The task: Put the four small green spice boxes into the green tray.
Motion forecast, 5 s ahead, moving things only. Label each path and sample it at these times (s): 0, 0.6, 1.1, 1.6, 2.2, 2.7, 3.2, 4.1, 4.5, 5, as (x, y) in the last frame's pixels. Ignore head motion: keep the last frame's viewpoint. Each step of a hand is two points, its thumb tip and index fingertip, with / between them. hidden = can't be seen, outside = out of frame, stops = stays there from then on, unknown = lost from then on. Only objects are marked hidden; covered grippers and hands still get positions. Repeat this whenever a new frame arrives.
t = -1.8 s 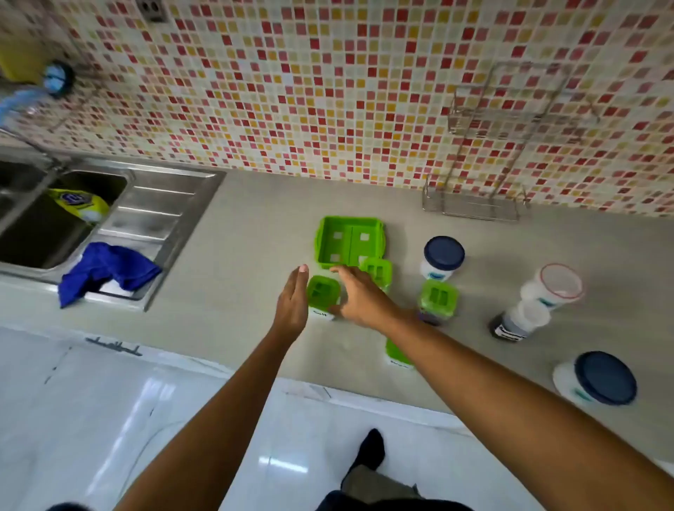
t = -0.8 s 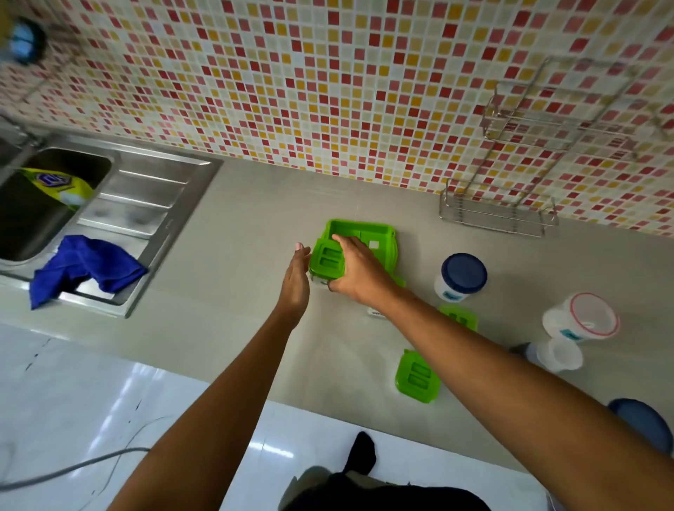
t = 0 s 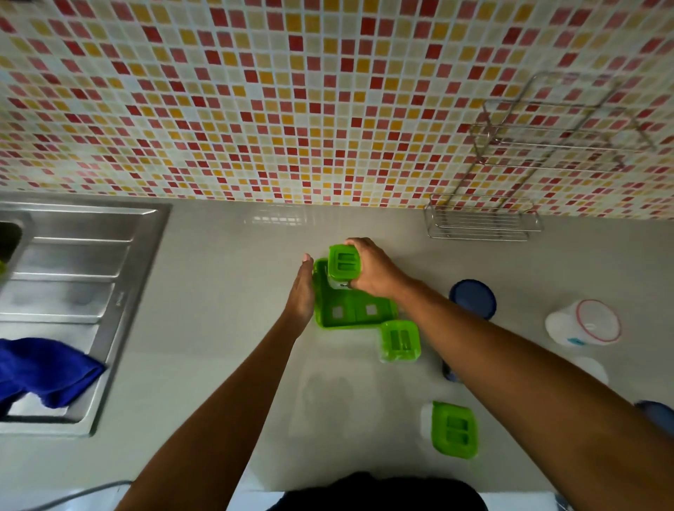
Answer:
green plastic tray: (354, 299) (354, 299) (354, 299) (354, 299) (364, 292) (362, 293) (360, 291) (365, 310) (373, 328) (363, 326)
small green-lidded spice box: (343, 266) (336, 268) (355, 298) stops
small green-lidded spice box: (400, 341) (400, 341) (400, 341) (396, 339) (391, 275) (374, 255) (371, 258) (392, 297) stops
left hand: (309, 257)/(326, 257) (309, 255)/(335, 260) (353, 301)/(358, 290) (379, 325)/(382, 313) (336, 259)/(348, 253) (328, 252)/(327, 248) (330, 257)/(321, 249) (331, 280)/(340, 278) (337, 297)/(347, 293) (393, 313)/(396, 304)
right hand: (348, 289)/(349, 244) (343, 289)/(339, 248) (370, 300)/(369, 268) (394, 364)/(392, 315) (388, 297)/(392, 249) (375, 278)/(371, 238) (373, 280)/(370, 239) (397, 317)/(414, 286) (402, 340)/(420, 307) (463, 352)/(462, 321)

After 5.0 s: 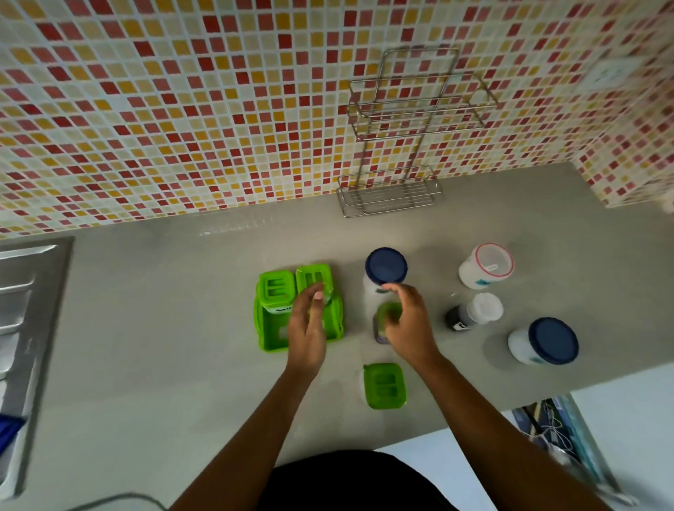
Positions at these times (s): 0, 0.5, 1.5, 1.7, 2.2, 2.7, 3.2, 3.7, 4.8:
green plastic tray: (295, 314) (295, 314) (295, 314) (309, 310) (311, 307) (312, 310) (310, 316) (310, 316) (313, 311)
small green-lidded spice box: (388, 320) (410, 327) (303, 321) (296, 324) stops
small green-lidded spice box: (384, 386) (384, 386) (384, 386) (384, 386) (384, 386) (384, 386) (384, 386) (396, 394) (336, 322)
left hand: (320, 295)/(325, 287) (380, 308)/(386, 300) (256, 305)/(261, 298) (259, 303)/(276, 296) (263, 304)/(282, 295) (265, 306)/(281, 297) (349, 359)/(354, 345) (372, 370)/(383, 367) (291, 316)/(274, 302)
right hand: (393, 319)/(388, 291) (406, 351)/(411, 303) (307, 344)/(305, 297) (298, 346)/(298, 301) (290, 347)/(291, 304) (286, 347)/(292, 304) (375, 369)/(389, 338) (386, 420)/(398, 364) (333, 348)/(343, 300)

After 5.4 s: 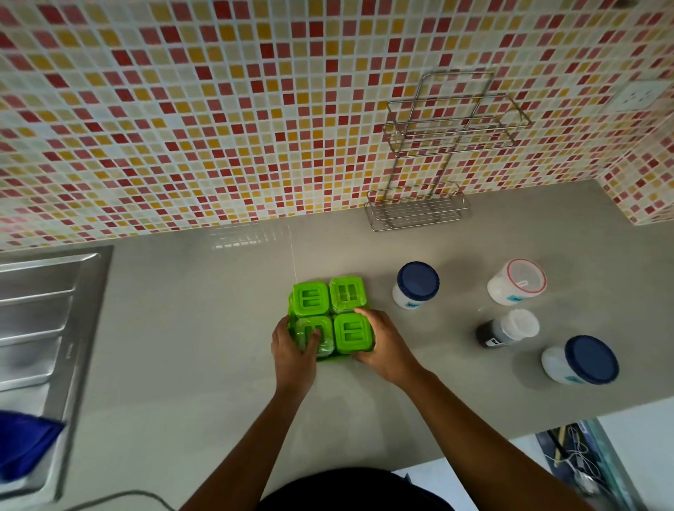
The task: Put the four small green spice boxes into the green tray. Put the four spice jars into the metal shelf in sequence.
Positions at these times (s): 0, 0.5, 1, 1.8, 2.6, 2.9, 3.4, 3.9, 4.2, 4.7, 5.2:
green plastic tray: (332, 321) (331, 321) (329, 313) (316, 246) stops
small green-lidded spice box: (353, 332) (352, 332) (335, 249) stops
blue-lidded sugar jar: (416, 284) (416, 284) (416, 284) (416, 284) (416, 284) (416, 284) (418, 285) (426, 270) (457, 202) (485, 78) (453, 104)
left hand: (317, 334)/(296, 322) (314, 333)/(289, 326) (314, 327)/(283, 318) (304, 250)/(274, 249) (328, 268)/(303, 257) (349, 282)/(336, 274) (401, 275)/(410, 275) (407, 258)/(415, 256) (426, 195)/(437, 188) (410, 105)/(403, 105) (409, 111)/(401, 115)
right hand: (352, 357)/(356, 310) (355, 332)/(373, 309) (350, 316)/(369, 309) (337, 243)/(353, 240) (352, 260)/(363, 246) (386, 286)/(394, 267) (425, 309)/(440, 274) (423, 290)/(433, 246) (457, 226)/(464, 177) (481, 102)/(496, 49) (449, 120)/(454, 78)

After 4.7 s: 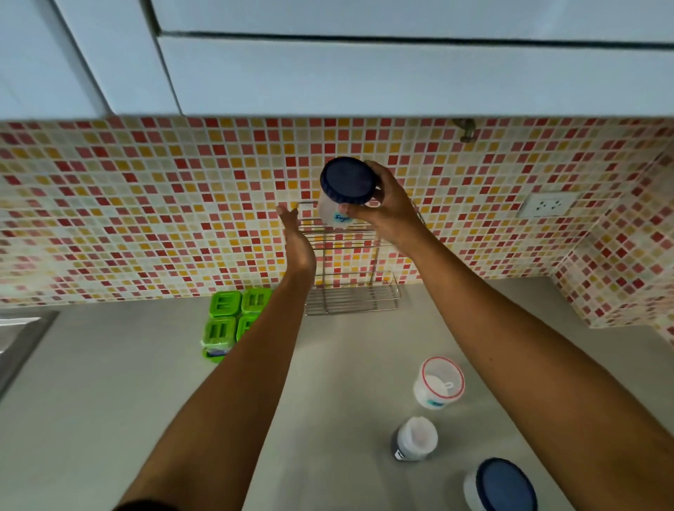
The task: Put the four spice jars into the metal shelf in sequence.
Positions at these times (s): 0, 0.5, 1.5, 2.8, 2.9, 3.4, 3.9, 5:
blue-lidded sugar jar: (347, 191) (337, 209) stops
clear jar with red-rimmed lid: (439, 382) (439, 382) (439, 382) (421, 254) (422, 221) (390, 186) (379, 205) (381, 211)
left hand: (283, 210)/(296, 207) (288, 214)/(300, 214) (348, 269)/(349, 256) (364, 234)/(371, 218) (355, 214)/(360, 197) (350, 205)/(346, 197) (355, 206)/(346, 198) (381, 396)/(394, 393)
right hand: (340, 210)/(360, 169) (334, 222)/(345, 187) (375, 255)/(388, 227) (402, 259)/(433, 223) (399, 230)/(432, 195) (372, 191)/(401, 163) (362, 210)/(388, 183) (393, 447)/(411, 403)

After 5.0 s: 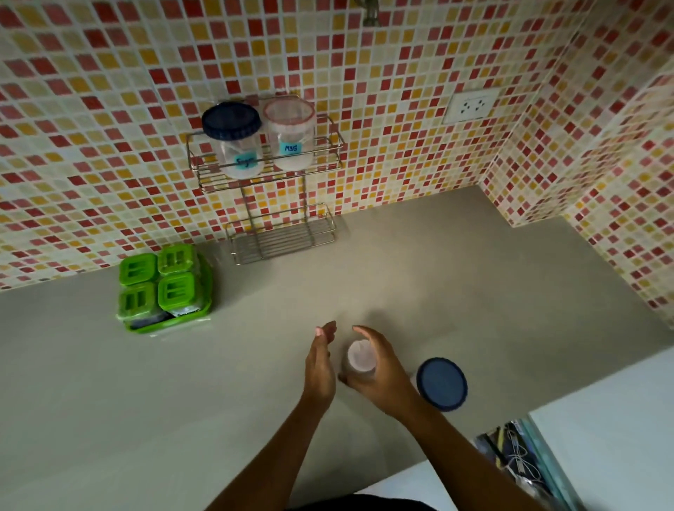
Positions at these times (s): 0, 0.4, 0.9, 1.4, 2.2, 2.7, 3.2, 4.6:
small white-capped bottle with dark contents: (359, 359) (352, 341) (283, 227) (262, 216) (257, 222) stops
white jar with blue lid: (440, 384) (440, 384) (440, 384) (440, 384) (440, 384) (440, 384) (440, 384) (299, 213)
left hand: (320, 331)/(337, 324) (312, 317)/(333, 311) (216, 229)/(237, 221) (214, 224)/(236, 218) (219, 228)/(238, 223) (289, 249)/(301, 244) (410, 339)/(420, 337) (233, 221)/(243, 216)
right hand: (337, 374)/(352, 331) (341, 331)/(352, 317) (268, 230)/(286, 210) (250, 219)/(267, 199) (240, 222)/(262, 200) (299, 229)/(311, 214) (436, 358)/(454, 332) (286, 232)/(305, 194)

